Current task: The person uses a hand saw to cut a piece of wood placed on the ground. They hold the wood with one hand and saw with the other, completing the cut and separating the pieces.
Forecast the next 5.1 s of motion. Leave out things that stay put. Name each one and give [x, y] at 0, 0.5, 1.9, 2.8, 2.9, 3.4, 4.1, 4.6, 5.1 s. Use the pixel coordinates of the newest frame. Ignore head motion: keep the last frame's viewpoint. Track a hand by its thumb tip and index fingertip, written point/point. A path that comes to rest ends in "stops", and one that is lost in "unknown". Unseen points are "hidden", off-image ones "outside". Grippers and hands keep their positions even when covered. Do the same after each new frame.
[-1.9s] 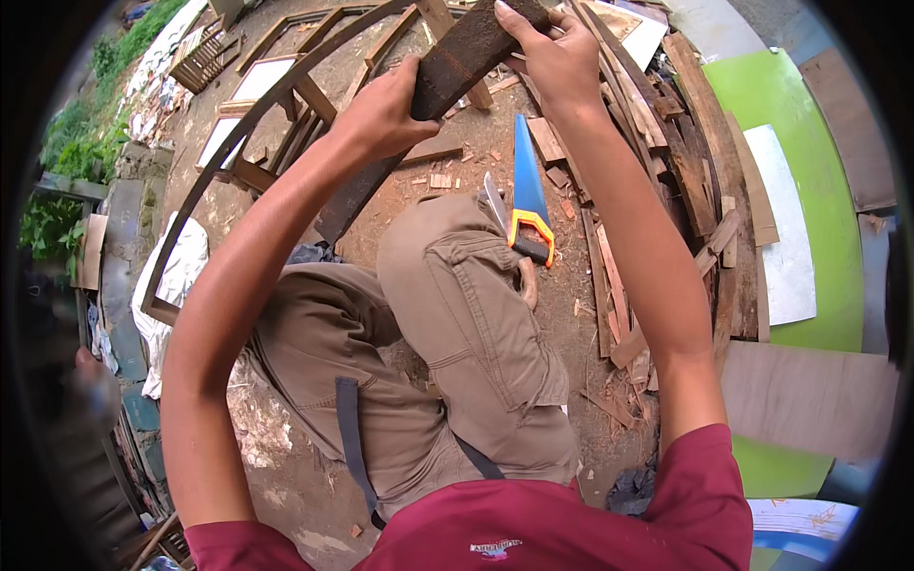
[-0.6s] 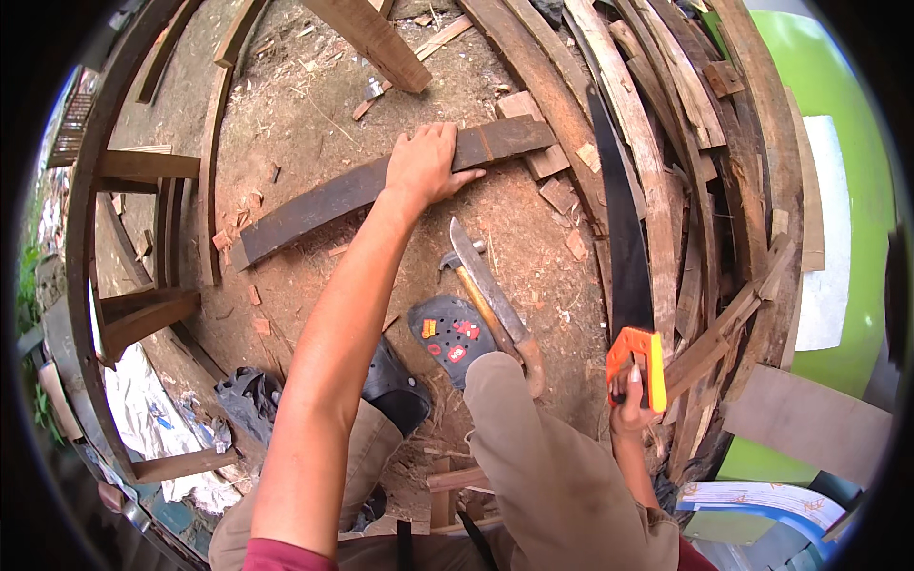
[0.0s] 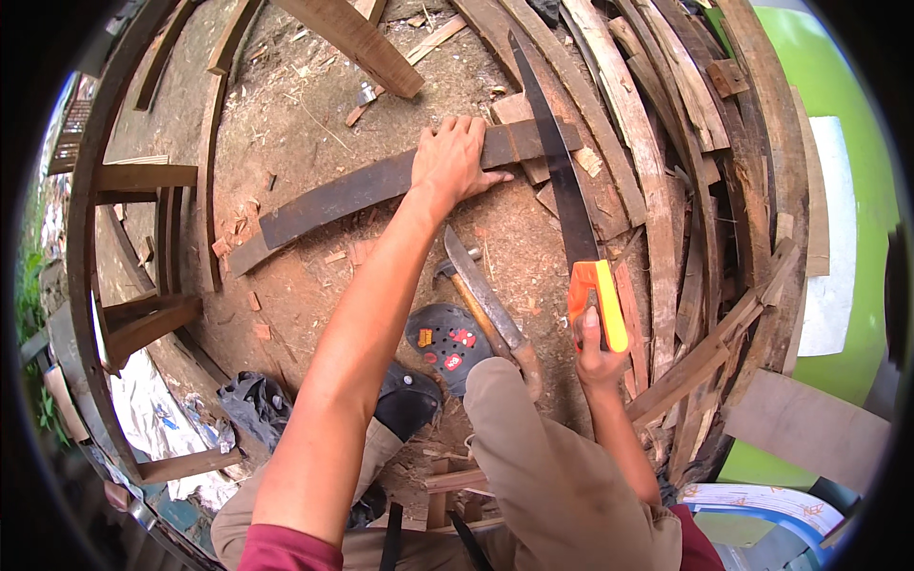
hand saw with orange and yellow handle: [571, 211] [544, 200] [548, 200] [547, 173] [545, 171] [542, 177] [543, 177] [543, 174] [561, 259]
left hand: [506, 174]/[477, 130] [491, 172]/[470, 134] [505, 199]/[480, 158] [476, 116]/[452, 147] [481, 112]/[452, 147] [477, 106]/[459, 124] [475, 102]/[459, 119] [481, 108]/[457, 137] [470, 114]/[453, 142]
right hand: [586, 312]/[579, 321] [559, 294]/[553, 294] [559, 301]/[551, 309] [555, 273]/[554, 286] [555, 270]/[553, 284] [550, 272]/[551, 288] [548, 271]/[549, 287] [552, 273]/[552, 289] [569, 351]/[567, 344]

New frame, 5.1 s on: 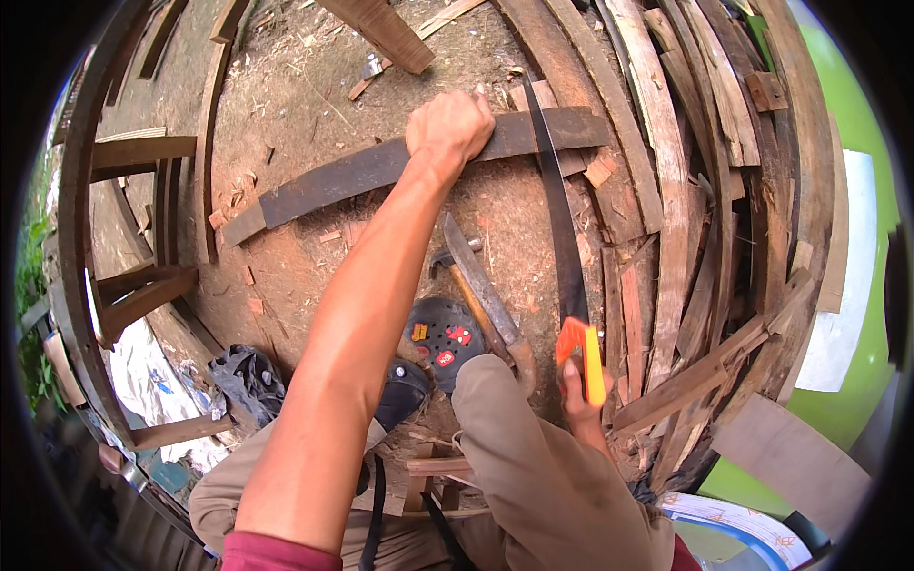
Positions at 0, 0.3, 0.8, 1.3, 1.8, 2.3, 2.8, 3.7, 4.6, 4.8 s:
dark wooden plank: [426, 153] [426, 151] [426, 148] [422, 150] [421, 144] [422, 149] [427, 151] [417, 137] stops
hand saw with orange and yellow handle: [566, 257] [542, 144] [546, 157] [554, 178] [566, 210] [576, 235] [581, 263] [583, 207] [547, 186] [547, 209]
left hand: [479, 95]/[459, 123] [478, 95]/[461, 122] [475, 88]/[457, 115] [470, 89]/[457, 117] [474, 90]/[456, 115] [473, 90]/[460, 117] [475, 94]/[461, 119] [510, 150]/[477, 106] [522, 136]/[482, 119] [523, 136]/[480, 121]
right hand: [563, 355]/[562, 348] [557, 251]/[556, 271] [559, 266]/[562, 285] [570, 282]/[571, 296] [577, 307]/[577, 318] [585, 332]/[583, 334] [587, 366]/[587, 374] [579, 326]/[575, 331] [548, 295]/[546, 311] [543, 320]/[546, 334]

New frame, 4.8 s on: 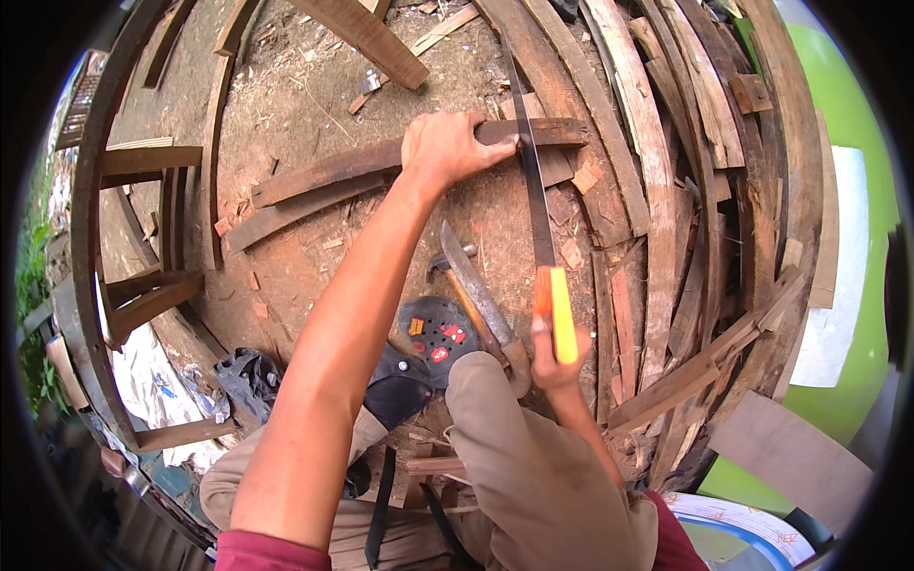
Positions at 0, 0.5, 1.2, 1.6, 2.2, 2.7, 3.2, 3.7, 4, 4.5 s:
hand saw with orange and yellow handle: [538, 217] [543, 243] [544, 201] [542, 211] [535, 144] [535, 119] [531, 120] [559, 158] [571, 272] [560, 246]
left hand: [516, 148]/[477, 134] [520, 148]/[480, 136] [495, 116]/[469, 144] [490, 114]/[468, 143] [489, 117]/[465, 146] [492, 114]/[470, 140] [490, 116]/[469, 142] [493, 115]/[472, 141] [492, 109]/[474, 128] [380, 244]/[379, 220]
right hand: [535, 321]/[538, 335] [541, 340]/[539, 346] [543, 305]/[541, 318] [543, 316]/[542, 329] [537, 257]/[538, 283] [536, 222]/[538, 254] [543, 217]/[542, 241] [544, 269]/[540, 274] [564, 368]/[568, 368] [510, 357]/[528, 344]

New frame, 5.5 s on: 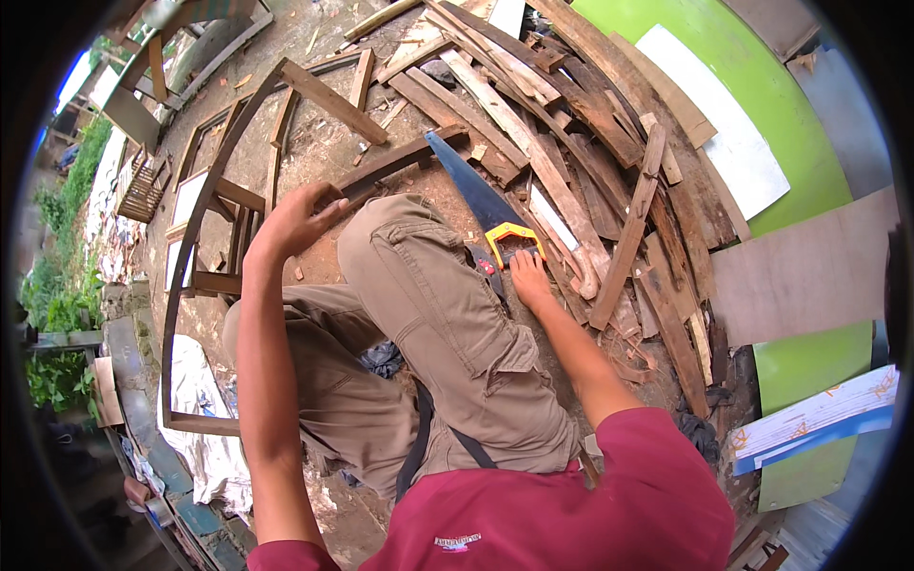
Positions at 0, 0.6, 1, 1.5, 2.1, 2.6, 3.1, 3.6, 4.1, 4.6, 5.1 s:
dark wooden plank: [383, 167] [383, 167] [383, 167] [383, 161] [382, 178] [387, 181] stops
hand saw with orange and yellow handle: [483, 203] [543, 207] [583, 84] [461, 153] [457, 169] [456, 175] [465, 178] [456, 176] [444, 153] stops
left hand: [343, 203]/[336, 199] [351, 186]/[340, 181] [401, 118]/[381, 118] [398, 168]/[385, 150] [416, 171]/[401, 161] [428, 172]/[412, 161] [422, 150]/[416, 161] stops
right hand: [517, 270]/[514, 254] [542, 223]/[550, 212] [626, 133]/[626, 124] [476, 188]/[486, 189] [474, 216]/[484, 224] [474, 225]/[477, 230] [489, 243]/[491, 244] [482, 227]/[484, 232] [474, 198]/[481, 210] [465, 198]/[471, 210] [463, 195]/[468, 207]

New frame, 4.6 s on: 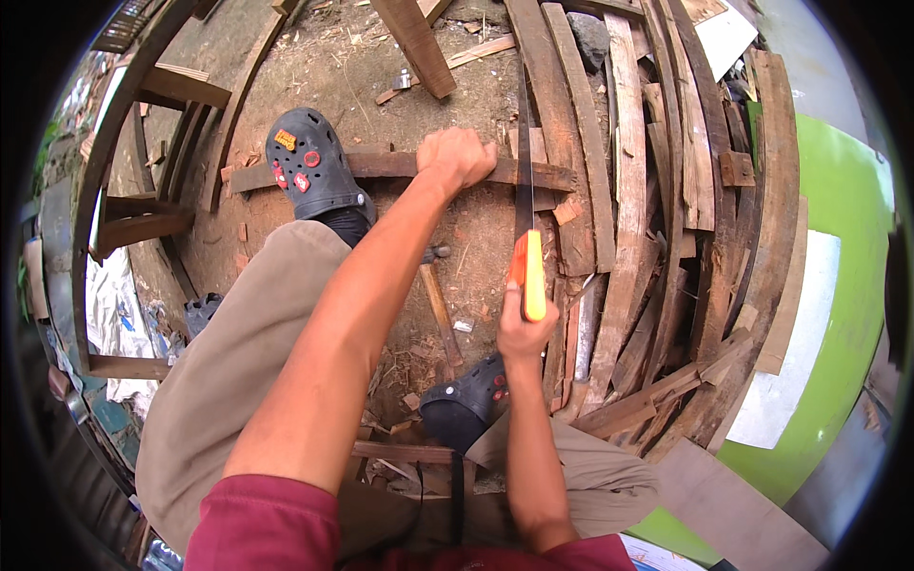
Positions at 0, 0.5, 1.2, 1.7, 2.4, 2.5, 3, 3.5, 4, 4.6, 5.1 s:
hand saw with orange and yellow handle: [524, 193] [523, 193] [526, 285] [539, 255] [520, 208] [515, 305] [527, 146] [524, 142] [529, 234] [533, 176] [526, 142]
left hand: [490, 145]/[465, 154] [490, 142]/[464, 153] [491, 145]/[466, 156] [494, 143]/[471, 153] [490, 154]/[464, 161] [490, 153]/[466, 162] [494, 144]/[467, 152] [490, 138]/[465, 144] [494, 135]/[468, 144] stops
right hand: [513, 291]/[510, 310] [513, 284]/[508, 301] [507, 366]/[504, 362] [524, 358]/[516, 354] [507, 284]/[509, 278] [497, 387]/[502, 368] [514, 220]/[511, 225] [507, 217]/[507, 239] [511, 330]/[509, 333] [524, 273]/[523, 289] [520, 248]/[521, 265]

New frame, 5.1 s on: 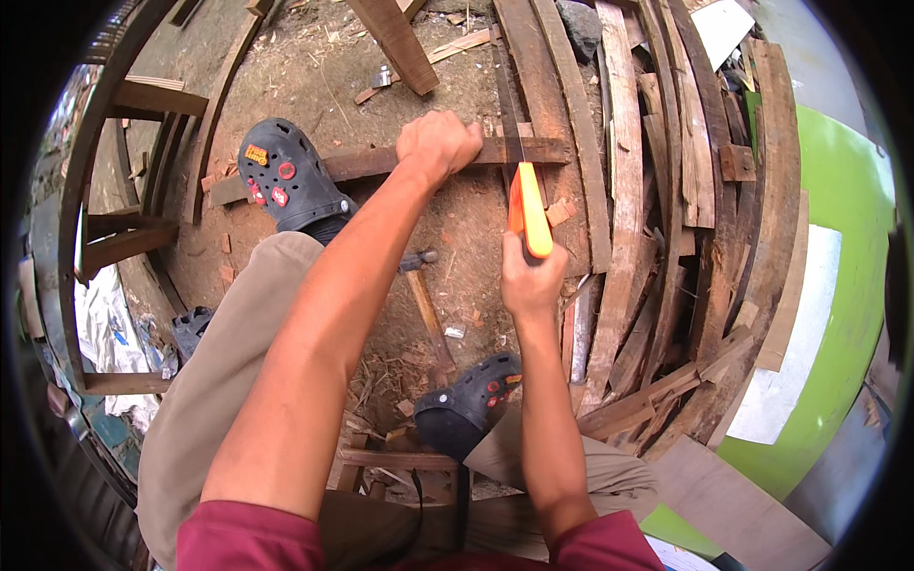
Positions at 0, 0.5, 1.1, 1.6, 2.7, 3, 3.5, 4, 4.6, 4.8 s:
hand saw with orange and yellow handle: [513, 140] [513, 177] [525, 306] [530, 331] [513, 152] [522, 321] [521, 314] [523, 261] [511, 135] [522, 319]
right hand: [509, 254]/[510, 271] [512, 285]/[511, 303] [513, 390]/[516, 369] [522, 416]/[519, 408] [508, 273]/[506, 295] [510, 397]/[508, 389] [509, 391]/[508, 379] [511, 351]/[511, 353] [503, 238]/[504, 264] [511, 401]/[508, 390]

